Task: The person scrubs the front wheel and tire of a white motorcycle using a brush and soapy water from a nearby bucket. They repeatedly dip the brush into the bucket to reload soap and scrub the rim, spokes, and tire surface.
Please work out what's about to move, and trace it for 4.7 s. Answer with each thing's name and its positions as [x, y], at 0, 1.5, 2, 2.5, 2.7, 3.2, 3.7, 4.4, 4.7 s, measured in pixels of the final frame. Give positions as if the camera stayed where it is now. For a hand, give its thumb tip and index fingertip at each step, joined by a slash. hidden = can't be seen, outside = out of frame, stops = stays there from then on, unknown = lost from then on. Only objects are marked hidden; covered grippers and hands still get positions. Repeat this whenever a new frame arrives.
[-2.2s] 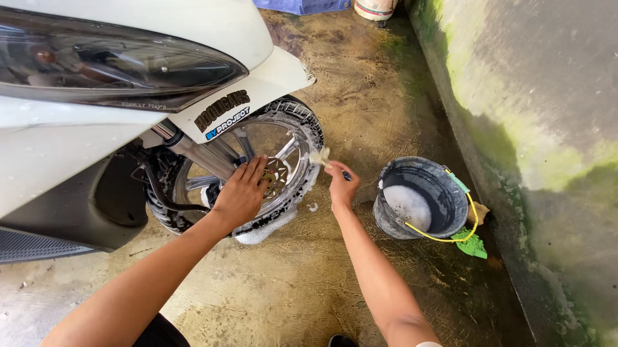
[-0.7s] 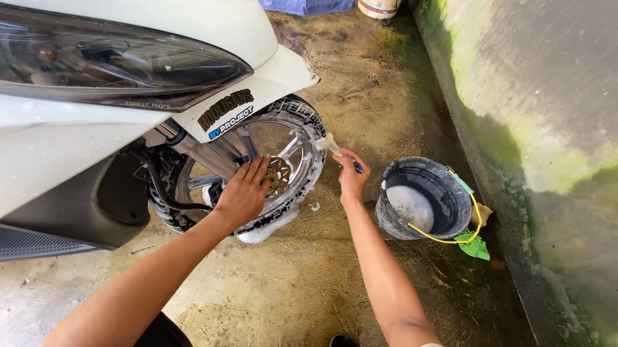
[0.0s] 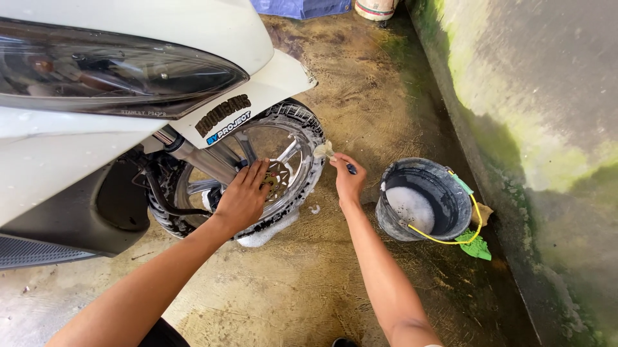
right hand: [334, 164]/[334, 154] [338, 152]/[336, 143] [338, 157]/[337, 147] [338, 155]/[337, 143] [336, 152]/[335, 140] [334, 152]/[333, 141] [333, 151]/[332, 141] [332, 154]/[329, 145] [334, 156]/[329, 146]

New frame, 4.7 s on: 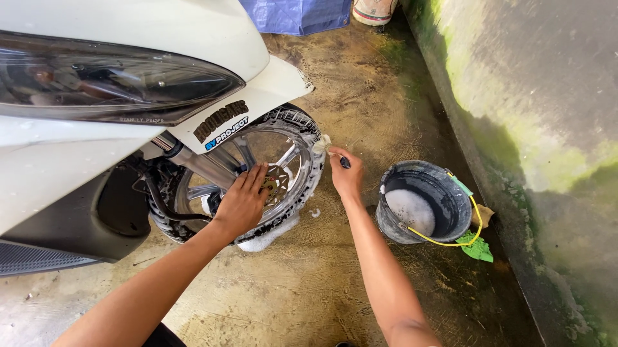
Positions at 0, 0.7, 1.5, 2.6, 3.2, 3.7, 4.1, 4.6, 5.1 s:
small paintbrush with dark handle: [330, 152] [324, 148] [329, 149] [319, 145] [314, 143] [306, 144] [302, 148] [296, 150] [298, 145]
right hand: [333, 159]/[328, 148] [323, 154]/[319, 142] [329, 155]/[325, 142] [317, 151]/[312, 137] [312, 150]/[306, 137] [308, 151]/[301, 139] [297, 155]/[289, 142] [291, 155]/[283, 143] [296, 152]/[289, 141]

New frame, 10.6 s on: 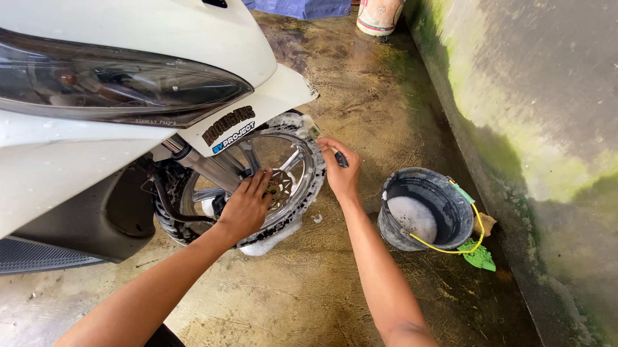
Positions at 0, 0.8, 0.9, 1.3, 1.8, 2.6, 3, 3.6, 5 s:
small paintbrush with dark handle: [325, 145] [327, 147] [332, 148] [331, 148] [335, 150] [335, 154] [336, 158] [339, 157] [339, 151]
right hand: [323, 150]/[317, 142] [326, 154]/[320, 145] [329, 154]/[323, 145] [331, 155]/[326, 147] [335, 158]/[330, 149] [334, 159]/[329, 151] [336, 161]/[332, 151] [338, 159]/[336, 150] [337, 154]/[336, 145]

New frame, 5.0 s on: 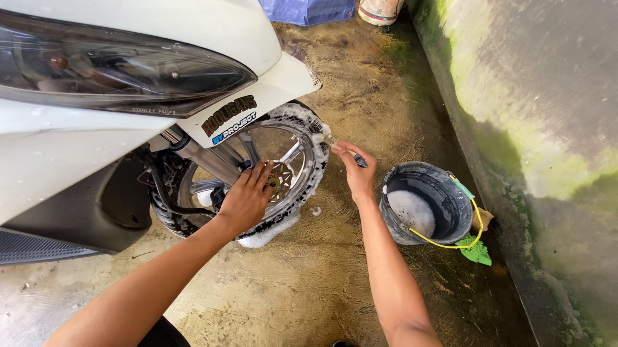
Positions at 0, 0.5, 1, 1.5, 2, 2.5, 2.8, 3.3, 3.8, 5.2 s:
small paintbrush with dark handle: [340, 147] [339, 175] [344, 163] [335, 180] [321, 200] [340, 172] [344, 146] [383, 159] [412, 197] [429, 171]
left hand: [261, 199]/[263, 189] [261, 198]/[263, 188] [262, 198]/[264, 187] [261, 199]/[263, 186] [262, 196]/[264, 185] [260, 198]/[263, 187] [260, 197]/[265, 184] [304, 200]/[321, 174] [351, 218]/[374, 199] [344, 217]/[368, 199]
right hand: [338, 151]/[337, 141] [341, 178]/[339, 170] [347, 164]/[344, 156] [337, 185]/[335, 177] [322, 195]/[324, 196] [343, 169]/[342, 166] [347, 144]/[344, 137] [381, 163]/[382, 155] [405, 200]/[405, 199] [427, 173]/[429, 168]

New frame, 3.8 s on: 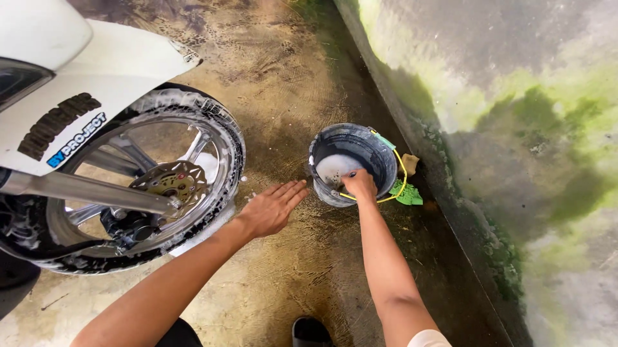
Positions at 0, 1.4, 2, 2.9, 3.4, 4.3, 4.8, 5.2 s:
small paintbrush with dark handle: [350, 177] [357, 150] [356, 150] [304, 140] [250, 137] [229, 136] stops
left hand: [283, 214]/[304, 189] [279, 213]/[301, 189] [278, 212]/[301, 190] [257, 209]/[277, 183] [183, 214]/[196, 185] [174, 217]/[174, 196] [179, 218]/[185, 192] [179, 222]/[183, 200]
right hand: [342, 181]/[344, 179] [355, 152]/[358, 147] [353, 152]/[356, 148] [310, 139]/[307, 133] [257, 138]/[255, 130] [227, 140]/[220, 132] [222, 145]/[211, 135] [221, 140]/[211, 134]

